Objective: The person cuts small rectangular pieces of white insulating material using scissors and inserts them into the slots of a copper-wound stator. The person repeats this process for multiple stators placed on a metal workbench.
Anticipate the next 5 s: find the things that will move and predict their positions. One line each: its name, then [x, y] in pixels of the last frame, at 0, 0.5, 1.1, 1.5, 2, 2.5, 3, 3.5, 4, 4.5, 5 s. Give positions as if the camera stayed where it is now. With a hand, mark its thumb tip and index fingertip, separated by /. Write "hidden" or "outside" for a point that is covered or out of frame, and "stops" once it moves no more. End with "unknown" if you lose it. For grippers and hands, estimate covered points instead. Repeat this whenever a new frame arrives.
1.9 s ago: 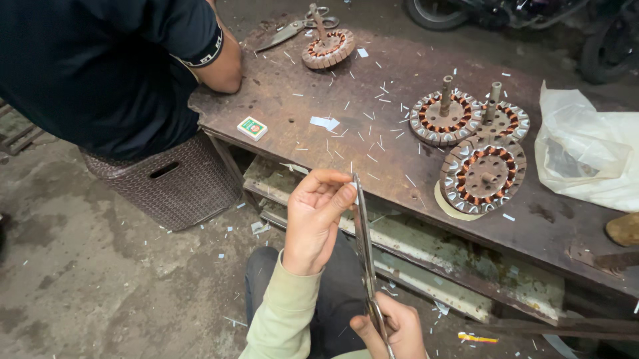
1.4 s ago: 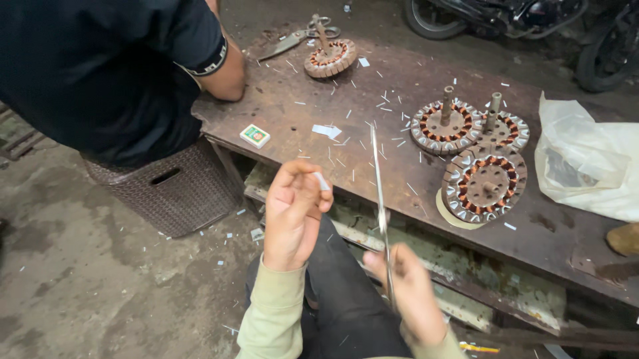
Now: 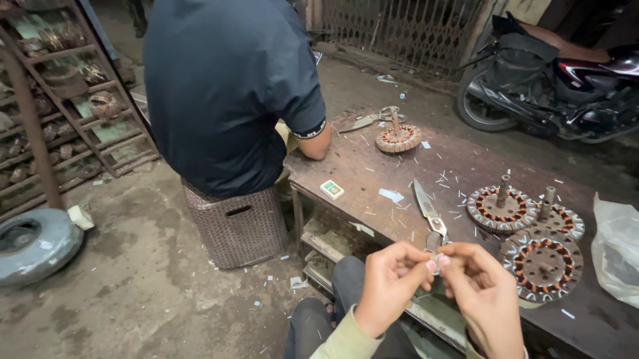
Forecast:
large steel scissors with shiny blades: [436, 223] [436, 223] [436, 223] [436, 223] [436, 223] [436, 223] [436, 223] [436, 223] [436, 223] [431, 248] [409, 295]
copper-wound stator: [541, 266] [541, 266] [541, 266] [541, 254] [538, 261] [534, 270] stops
small white insulation piece: [437, 262] [448, 300] [559, 246] [542, 236] [559, 254] hidden hidden hidden hidden hidden hidden
small white insulation piece: hidden hidden [403, 181] [403, 181] [403, 181] [403, 181] [403, 181] [403, 181] [399, 189] [395, 197] [406, 245]
left hand: [432, 265]/[432, 261] [444, 294]/[433, 288] [524, 243]/[518, 215] [530, 255]/[534, 233] [550, 266]/[543, 240] [545, 265]/[538, 248] [543, 264]/[532, 244] [535, 232]/[522, 227] [383, 184]/[375, 181] [396, 199]/[391, 199] [409, 249]/[408, 243]
right hand: [444, 264]/[441, 254] [448, 311]/[452, 291] [552, 252]/[560, 249] [543, 238]/[549, 235] [560, 262]/[571, 236] [560, 265]/[564, 247] [551, 258]/[560, 245] [541, 229]/[542, 218] [428, 249]/[440, 244] [419, 285]/[439, 269] [395, 328]/[394, 329]

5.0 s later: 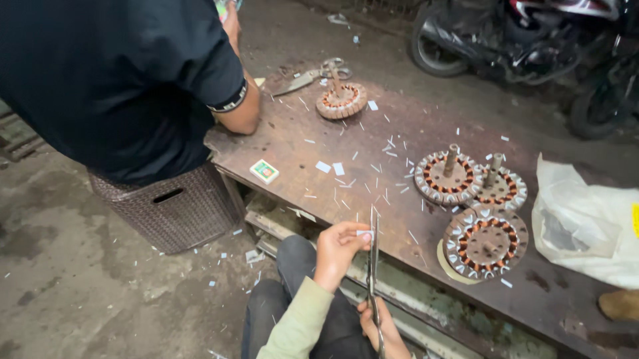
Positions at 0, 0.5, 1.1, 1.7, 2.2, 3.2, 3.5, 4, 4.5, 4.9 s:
large steel scissors with shiny blades: [372, 274] [375, 276] [372, 268] [374, 276] [369, 286] [383, 304] [387, 309] [377, 313] [384, 308] [384, 314]
small white insulation piece: [364, 234] [373, 234] [373, 230] [363, 225] [362, 205] [391, 237] [395, 249] [380, 249] [381, 267] [387, 274]
left hand: [368, 236]/[367, 228] [374, 238]/[372, 229] [375, 235]/[373, 226] [369, 230]/[367, 220] [356, 203]/[359, 192] [385, 240]/[382, 224] [388, 250]/[384, 231] [365, 243]/[375, 226] [374, 268]/[361, 249] [374, 266]/[366, 244]
right hand: [360, 311]/[360, 310] [352, 296]/[371, 300] [357, 298]/[370, 306] [362, 312]/[367, 313] [371, 339]/[367, 334] outside/[370, 331] outside/[381, 346] [373, 352]/[367, 352] outside/[387, 354] outside

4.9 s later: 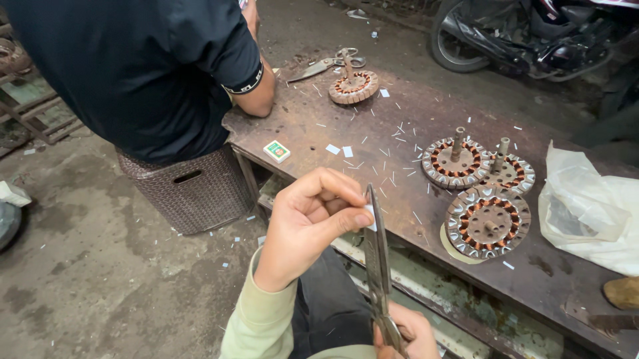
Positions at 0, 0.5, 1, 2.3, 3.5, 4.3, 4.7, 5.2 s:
large steel scissors with shiny blades: [379, 289] [380, 283] [373, 283] [360, 287] [386, 192] [382, 175] stops
small white insulation piece: [370, 215] [361, 189] [315, 190] [342, 199] [304, 190] [376, 206] [393, 214] [422, 243]
left hand: [362, 216]/[356, 196] [360, 200]/[363, 176] [338, 188]/[331, 180] [337, 202]/[332, 183] [309, 195]/[303, 184] [369, 205]/[371, 199] [386, 214]/[391, 208] [419, 241]/[413, 242]
right hand: [374, 343]/[382, 339] [385, 313]/[369, 319] [384, 325]/[366, 323] [366, 339]/[358, 330] [381, 233]/[380, 242] [389, 215]/[386, 208] [404, 227]/[403, 215] [428, 243]/[429, 233]

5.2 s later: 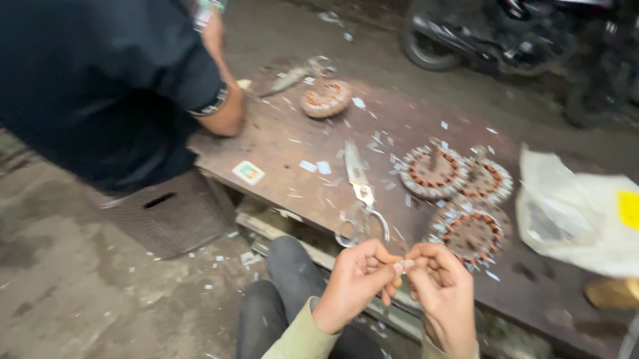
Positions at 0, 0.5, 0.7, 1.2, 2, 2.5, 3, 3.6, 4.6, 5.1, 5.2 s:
large steel scissors with shiny blades: [363, 194] [363, 194] [363, 194] [363, 194] [363, 194] [363, 194] [363, 194] [363, 194] [367, 206] [375, 275] [368, 271]
copper-wound stator: [470, 234] [470, 234] [470, 234] [455, 228] [475, 237] [484, 259] [480, 259] [462, 225] [472, 229] stops
small white insulation piece: [403, 266] [434, 268] [444, 257] [483, 198] [498, 236] [505, 240] [503, 249] hidden hidden hidden hidden
small white insulation piece: [308, 167] [308, 167] [308, 167] [308, 167] [308, 167] [308, 167] [308, 167] [308, 167] [308, 165] [347, 230] [353, 229]
left hand: [400, 266]/[394, 267] [428, 266]/[417, 257] [438, 248]/[431, 242] [469, 218]/[470, 191] [495, 237]/[491, 212] [500, 257]/[498, 233] [499, 265]/[498, 242] [485, 204]/[476, 192] [313, 164]/[308, 160] [348, 229]/[347, 220] [355, 234]/[354, 222]
right hand: [410, 264]/[410, 253] [432, 278]/[436, 261] [446, 263]/[454, 251] [484, 201]/[493, 197] [504, 243]/[510, 221] [504, 255]/[517, 241] [504, 263]/[518, 253] [495, 202]/[502, 191] [353, 248]/[367, 225] [364, 302]/[356, 308] [354, 307]/[352, 308]

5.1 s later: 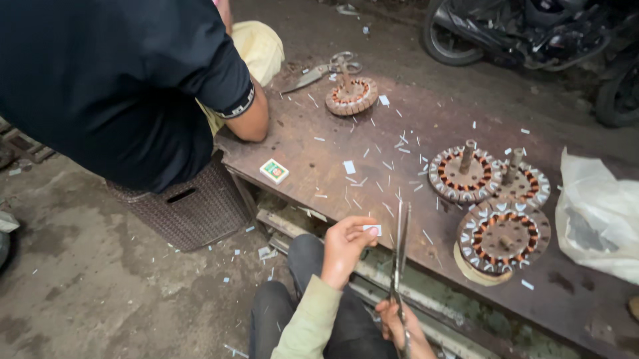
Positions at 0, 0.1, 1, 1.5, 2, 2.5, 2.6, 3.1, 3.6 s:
large steel scissors with shiny blades: [396, 274] [390, 270] [384, 273] [385, 271] [383, 276] [382, 281] [383, 282] [367, 290] [370, 311]
small white insulation piece: [372, 230] [378, 230] [377, 234] [382, 236] [376, 230] [359, 228] [347, 224] [332, 212] [342, 253]
left hand: [374, 230]/[373, 220] [381, 234]/[379, 223] [380, 238]/[378, 228] [384, 240]/[382, 231] [382, 236]/[377, 226] [366, 234]/[360, 220] [357, 231]/[352, 217] [336, 219]/[337, 206] [340, 257]/[335, 238]
right hand: [387, 302]/[379, 307] [378, 306]/[375, 307] [366, 294]/[382, 296] [369, 294]/[379, 294] [367, 295]/[380, 305] [368, 306]/[377, 316] [374, 304]/[380, 319] [368, 336]/[364, 331] outside/[377, 354]

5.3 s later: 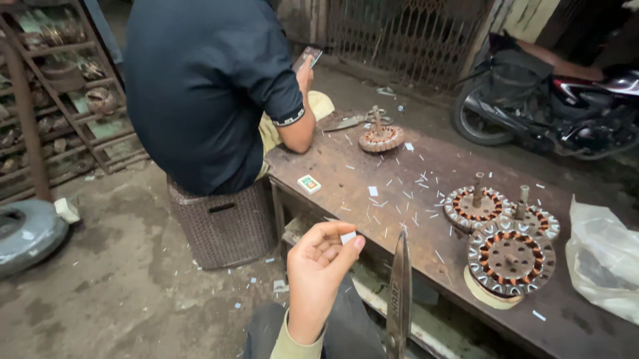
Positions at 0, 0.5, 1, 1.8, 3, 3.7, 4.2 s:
large steel scissors with shiny blades: hidden hidden hidden [387, 332] [410, 214] stops
small white insulation piece: [348, 238] [358, 239] [372, 242] [379, 250] [413, 262] [452, 282] [472, 277]
left hand: [360, 243]/[352, 229] [368, 247]/[362, 230] [373, 247]/[370, 230] [371, 251]/[367, 236] [405, 265]/[404, 257] [451, 284]/[443, 283] [469, 271]/[460, 265]

